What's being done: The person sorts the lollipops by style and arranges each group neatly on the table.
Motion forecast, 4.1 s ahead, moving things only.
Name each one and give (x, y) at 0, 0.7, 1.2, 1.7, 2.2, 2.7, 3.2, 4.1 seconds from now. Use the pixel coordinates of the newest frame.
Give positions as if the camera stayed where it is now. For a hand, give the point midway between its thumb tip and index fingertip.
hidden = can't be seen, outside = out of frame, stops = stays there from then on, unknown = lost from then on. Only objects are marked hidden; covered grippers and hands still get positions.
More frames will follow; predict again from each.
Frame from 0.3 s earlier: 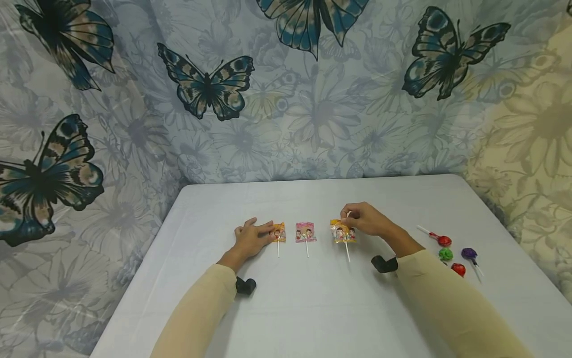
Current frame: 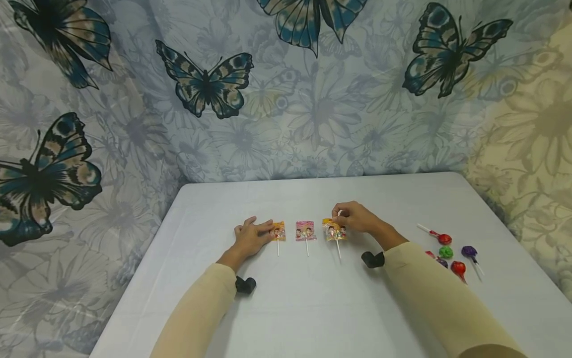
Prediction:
right hand: (341, 221) (337, 222) (335, 223) (336, 223) (337, 222) (338, 221) (338, 219) (350, 213)

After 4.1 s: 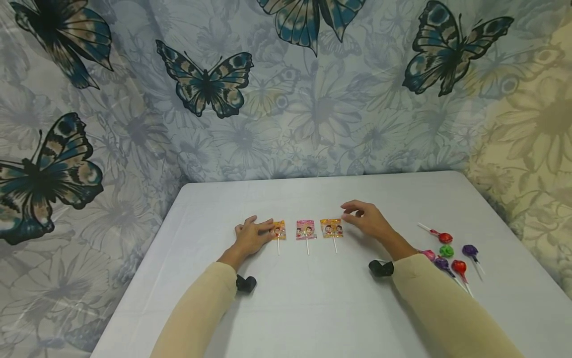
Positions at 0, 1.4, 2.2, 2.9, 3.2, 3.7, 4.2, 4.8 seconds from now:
right hand: (350, 212) (402, 232) (428, 254) (433, 264) (433, 273) (434, 279) (440, 272) (441, 267)

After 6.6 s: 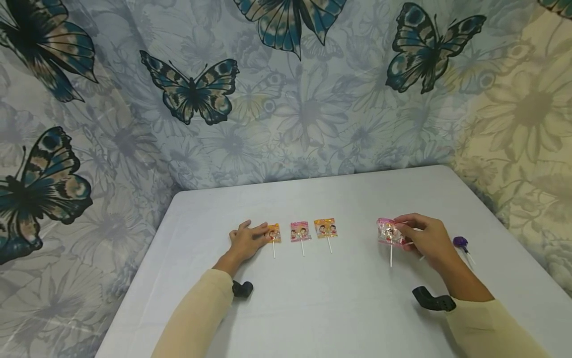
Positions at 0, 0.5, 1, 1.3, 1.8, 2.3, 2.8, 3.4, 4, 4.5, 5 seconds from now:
pink flat-packet lollipop: (391, 233) (373, 226) (361, 225) stops
right hand: (405, 223) (385, 217) (372, 216) (367, 216) (368, 217) (367, 218) (369, 217) (370, 215) (380, 211) (391, 208) (402, 205)

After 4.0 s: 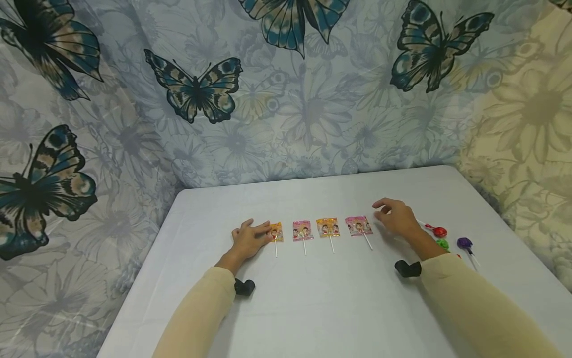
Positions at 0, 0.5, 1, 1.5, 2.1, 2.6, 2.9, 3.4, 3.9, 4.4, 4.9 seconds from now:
left hand: (278, 232) (277, 230) (275, 220) (308, 209) (376, 227) (416, 242) (427, 245) (437, 249) (443, 257) (438, 259) (427, 257)
right hand: (383, 211) (394, 209) (406, 205) (423, 203) (445, 212) (450, 227) (455, 236) (459, 247) (461, 253) stops

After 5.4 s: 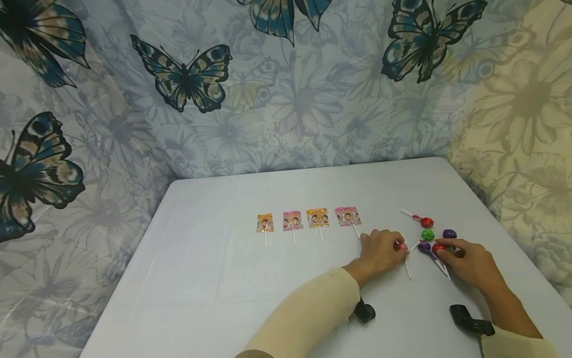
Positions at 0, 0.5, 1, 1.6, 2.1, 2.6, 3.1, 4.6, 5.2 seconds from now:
pink round lollipop: (402, 249) (388, 249) (380, 259) (347, 253) (301, 248) (270, 250) (260, 255) (258, 261) (258, 260)
left hand: (416, 249) (401, 248) (392, 257) (359, 251) (312, 247) (280, 249) (269, 254) (267, 259) (267, 260)

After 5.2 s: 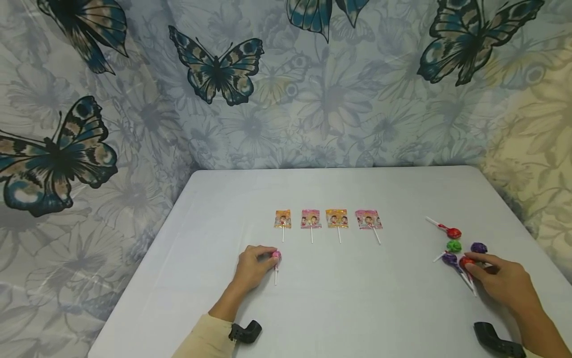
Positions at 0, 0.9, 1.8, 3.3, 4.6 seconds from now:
red round lollipop: (467, 263) (470, 252) (418, 242) (332, 245) (311, 258)
right hand: (479, 260) (481, 251) (428, 240) (339, 245) (318, 259)

